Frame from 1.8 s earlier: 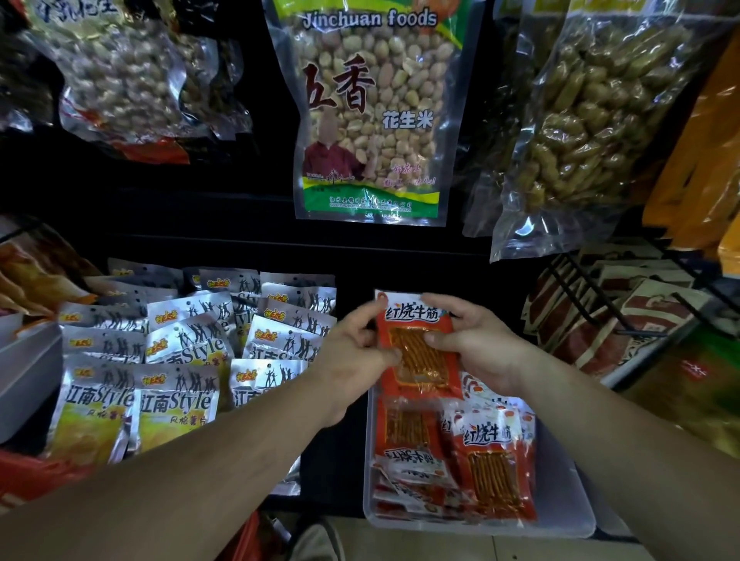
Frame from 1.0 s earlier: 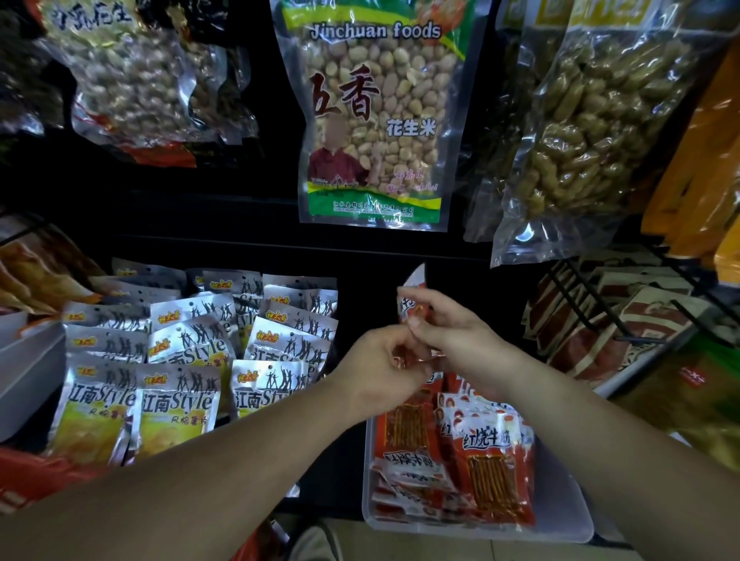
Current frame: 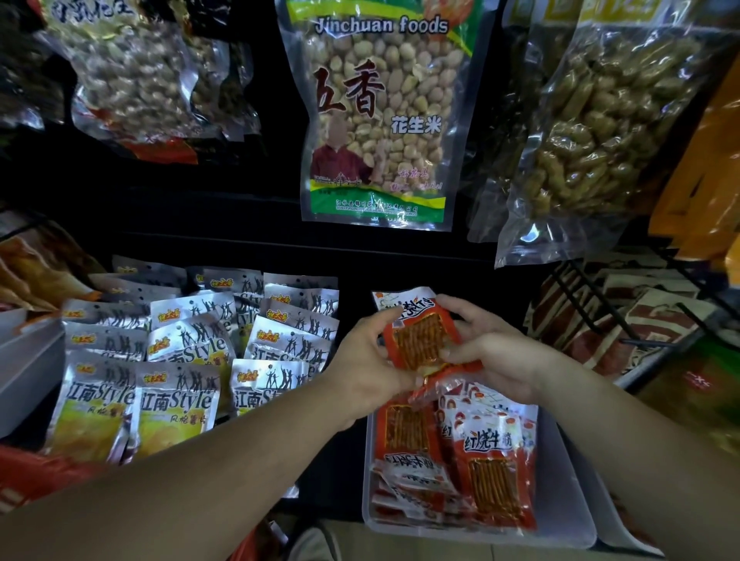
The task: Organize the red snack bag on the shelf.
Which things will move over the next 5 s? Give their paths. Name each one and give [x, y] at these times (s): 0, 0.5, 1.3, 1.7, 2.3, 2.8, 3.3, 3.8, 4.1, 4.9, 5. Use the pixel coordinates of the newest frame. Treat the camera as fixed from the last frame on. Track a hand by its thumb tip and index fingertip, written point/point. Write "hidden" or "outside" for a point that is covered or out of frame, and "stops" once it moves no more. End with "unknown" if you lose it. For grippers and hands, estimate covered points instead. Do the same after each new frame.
red snack bag with white top: [423, 341] [407, 344] [412, 387] [408, 386] [408, 387] hidden hidden hidden hidden hidden hidden
red snack bag with white top: hidden hidden hidden hidden hidden [415, 400] [432, 385] [425, 336] [408, 333] [419, 358] [423, 344]
left hand: [426, 382]/[404, 307] [405, 362]/[416, 319] [390, 382]/[386, 336] [388, 374]/[379, 333] [380, 372]/[385, 335] [397, 373]/[401, 354] [415, 373]/[407, 318] [414, 379]/[410, 331] [407, 364]/[402, 322] [399, 343]/[383, 289] [412, 361]/[398, 304]
right hand: [439, 358]/[427, 303] [432, 348]/[423, 293] [435, 451]/[412, 431] [412, 375]/[413, 338] [422, 353]/[407, 345] [408, 354]/[408, 349] [444, 359]/[436, 313] [433, 368]/[435, 308] [435, 366]/[441, 298] [436, 362]/[437, 288] [442, 360]/[448, 287]

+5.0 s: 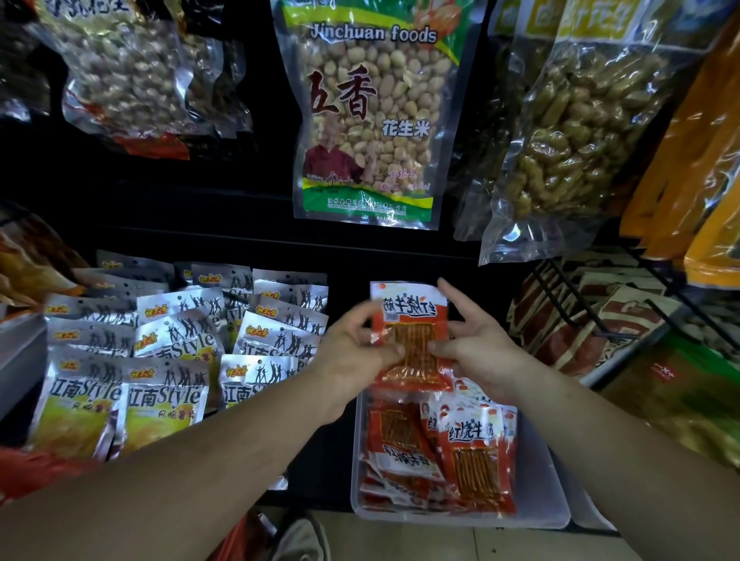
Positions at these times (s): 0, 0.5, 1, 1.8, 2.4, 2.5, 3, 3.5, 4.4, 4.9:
red snack bag with white top: [410, 338] [394, 341] [420, 357] [398, 383] [393, 377] [393, 373] [392, 395] hidden hidden hidden
red snack bag with white top: hidden hidden hidden hidden hidden hidden [396, 361] [387, 387] [466, 401] [473, 369]
left hand: [400, 355]/[387, 300] [427, 352]/[420, 308] [412, 408]/[409, 326] [379, 377]/[371, 331] [378, 383]/[384, 350] [374, 380]/[383, 353] [362, 369]/[360, 336] [376, 352]/[376, 331] [447, 384]/[464, 310] [448, 375]/[460, 324]
right hand: [428, 353]/[435, 283] [413, 331]/[420, 277] [431, 331]/[433, 323] [450, 417]/[425, 420] [399, 367]/[398, 340] [400, 364]/[398, 327] [408, 333]/[397, 327] [406, 323]/[415, 309] [477, 379]/[510, 298] [477, 444]/[482, 346]

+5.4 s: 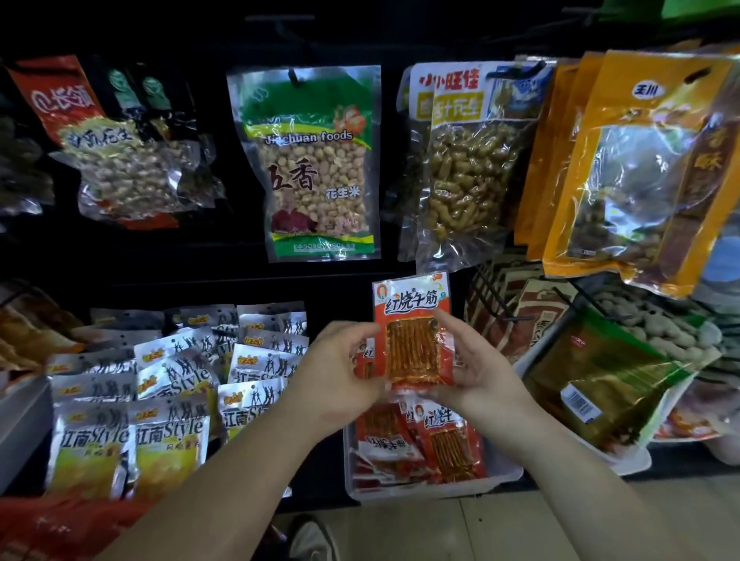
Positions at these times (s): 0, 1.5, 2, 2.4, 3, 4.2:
red snack bag with white top: [413, 335] [437, 378] [384, 355] [370, 372] [373, 370] hidden
left hand: [393, 377]/[389, 321] [460, 434]/[467, 352] [372, 357]/[338, 310] [355, 373]/[359, 358] [351, 393]/[357, 373] [377, 369]/[374, 339]
right hand: [420, 393]/[429, 309] [451, 395]/[455, 338] [388, 345]/[406, 286] [386, 358]/[381, 357] [400, 401]/[382, 391] [401, 343]/[403, 325]

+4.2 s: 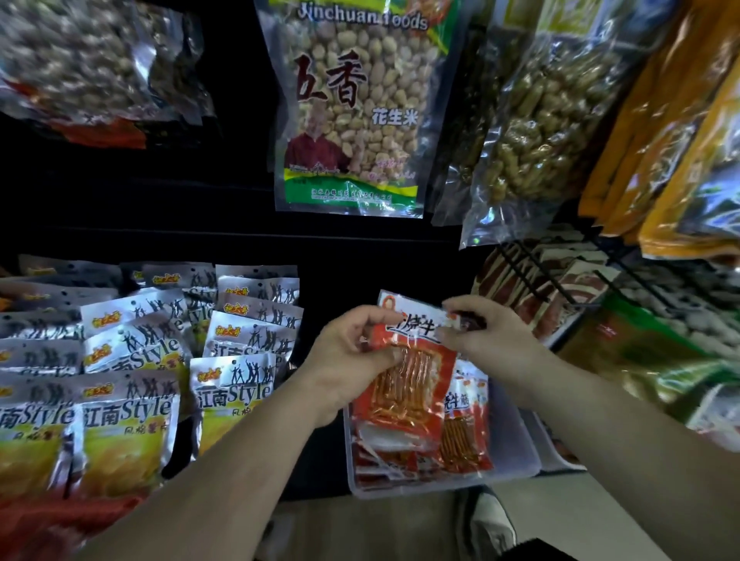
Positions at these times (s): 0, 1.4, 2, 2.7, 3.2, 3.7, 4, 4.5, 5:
red snack bag with white top: [408, 372] [460, 331] [470, 403] [462, 353] [490, 400] [409, 366] [364, 356] [369, 355] [369, 348]
left hand: [403, 355]/[403, 318] [453, 378]/[450, 376] [425, 357]/[412, 298] [440, 372]/[441, 318] [447, 359]/[439, 320] [376, 357]/[357, 303] [350, 357]/[318, 311] [362, 379]/[348, 339] [360, 361]/[355, 342]
right hand: [432, 324]/[435, 304] [453, 330]/[452, 290] [466, 350]/[459, 313] [461, 375]/[473, 300] [473, 359]/[474, 300] [424, 337]/[424, 343] [389, 350]/[387, 356] [382, 365]/[378, 377] [372, 344]/[372, 314]

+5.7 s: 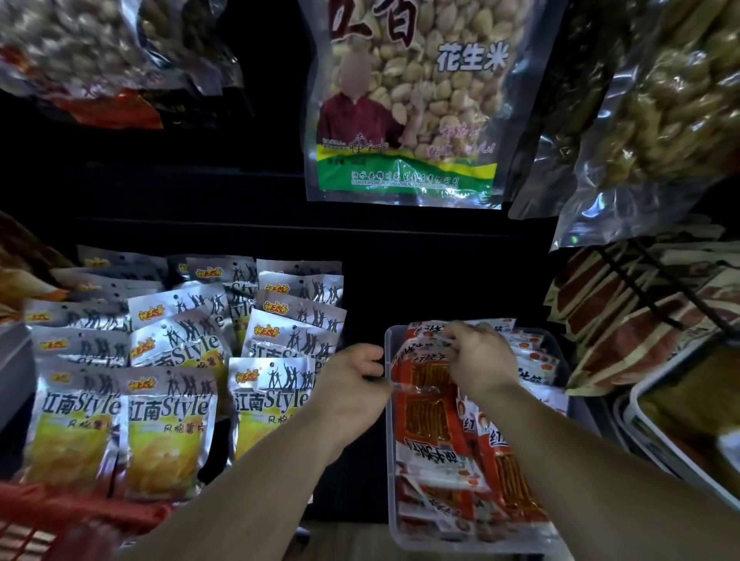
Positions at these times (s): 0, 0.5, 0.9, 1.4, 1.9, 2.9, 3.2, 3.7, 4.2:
red snack bag with white top: hidden hidden [423, 341] [468, 402] [564, 503] [537, 362] [525, 357] [509, 450] [495, 367]
left hand: [396, 374]/[384, 344] [390, 375]/[377, 343] [393, 367]/[376, 331] [478, 392]/[460, 335] [506, 415]/[520, 333] [516, 437]/[478, 312] [515, 441]/[530, 342] [483, 390]/[476, 306] [475, 423]/[474, 336]
right hand: [451, 347]/[445, 327] [457, 345]/[443, 338] [445, 329]/[434, 318] [488, 350]/[547, 336] [568, 373]/[562, 317] [534, 432]/[551, 301] [529, 371]/[524, 307] [517, 398]/[524, 300] [504, 453]/[523, 310]

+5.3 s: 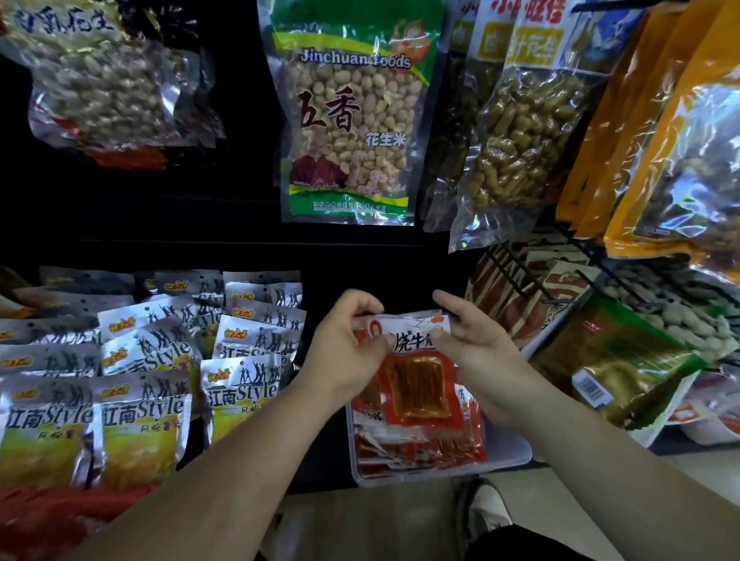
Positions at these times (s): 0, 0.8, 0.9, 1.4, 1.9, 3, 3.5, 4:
red snack bag with white top: [414, 376] [376, 342] [378, 342] [369, 349] [371, 348] hidden hidden hidden
red snack bag with white top: hidden hidden hidden hidden [383, 324] [421, 344] [418, 319] [425, 299]
left hand: [391, 334]/[386, 313] [353, 357]/[353, 330] [358, 360]/[360, 335] [355, 349]/[348, 330] [359, 337]/[352, 318] [421, 346]/[412, 278] [412, 353]/[405, 294] [427, 348]/[444, 324]
right hand: [430, 332]/[434, 289] [393, 391]/[383, 392] [393, 400]/[386, 405] [377, 351]/[378, 329] [383, 318]/[392, 307] [422, 309]/[443, 259] [427, 383]/[427, 290] [426, 311]/[426, 267]

